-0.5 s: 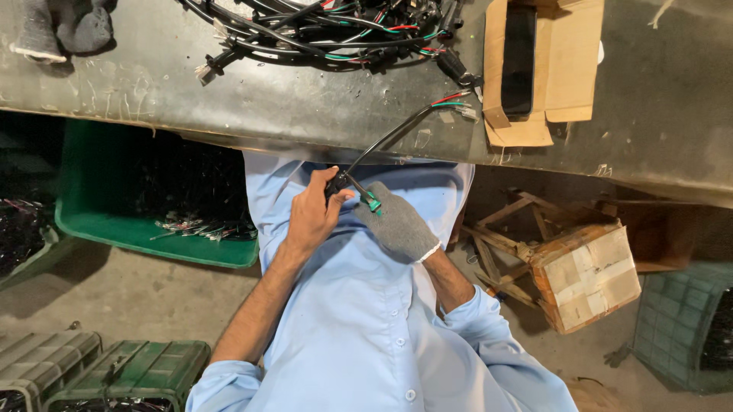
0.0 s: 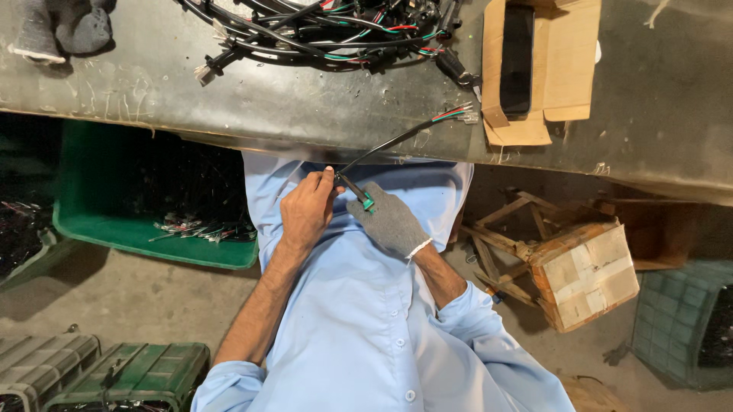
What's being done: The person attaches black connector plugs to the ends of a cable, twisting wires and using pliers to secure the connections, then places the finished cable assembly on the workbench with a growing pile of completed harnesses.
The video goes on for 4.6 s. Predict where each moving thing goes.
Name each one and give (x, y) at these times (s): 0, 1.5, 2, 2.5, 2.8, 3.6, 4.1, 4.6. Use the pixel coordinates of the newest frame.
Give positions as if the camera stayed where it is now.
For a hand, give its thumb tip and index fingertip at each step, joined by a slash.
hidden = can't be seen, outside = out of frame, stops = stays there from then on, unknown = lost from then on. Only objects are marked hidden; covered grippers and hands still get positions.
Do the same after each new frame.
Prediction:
green-handled pliers: (364, 198) (376, 192) (375, 196) (368, 196) (369, 192) (384, 111) (388, 110) (397, 115)
left hand: (342, 186)/(333, 165) (351, 196)/(345, 183) (351, 192)/(336, 169) (355, 187)/(337, 163) (352, 181)/(334, 165) (255, 143)/(228, 127) (293, 17)/(290, 9) (313, 167)/(312, 148)
right hand: (351, 206)/(371, 204) (363, 201)/(370, 183) (363, 206)/(372, 190) (352, 205)/(364, 197) (353, 199)/(368, 189) (365, 123)/(388, 93) (370, 117)/(393, 86) (374, 179)/(370, 174)

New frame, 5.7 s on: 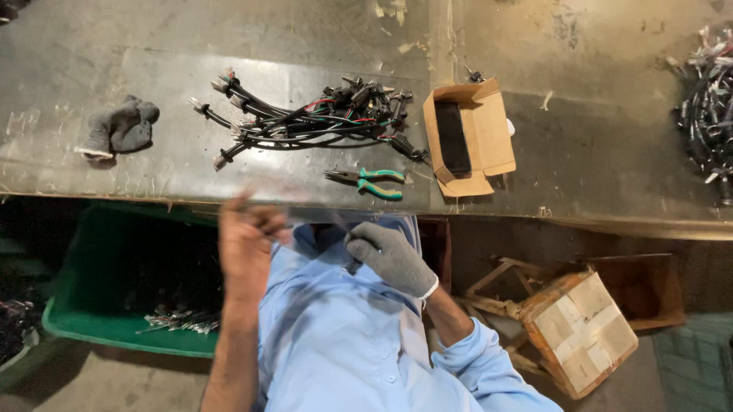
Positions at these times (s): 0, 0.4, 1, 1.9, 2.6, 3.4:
green-handled pliers: (365, 182) (365, 182) (365, 182) (365, 182) (365, 182) (372, 228)
black cable harness with red and green wires: (326, 217) (385, 215) (400, 203) (369, 206) (363, 190) (374, 205)
left hand: (260, 229)/(254, 199) (342, 253)/(346, 245) (355, 249)/(356, 242) (339, 248)/(341, 235) (327, 231)/(328, 218) (337, 257)/(328, 239)
right hand: (352, 247)/(350, 244) (354, 250)/(352, 241) (356, 253)/(357, 242) (335, 256)/(341, 249) (347, 223)/(358, 203) (348, 225)/(346, 231)

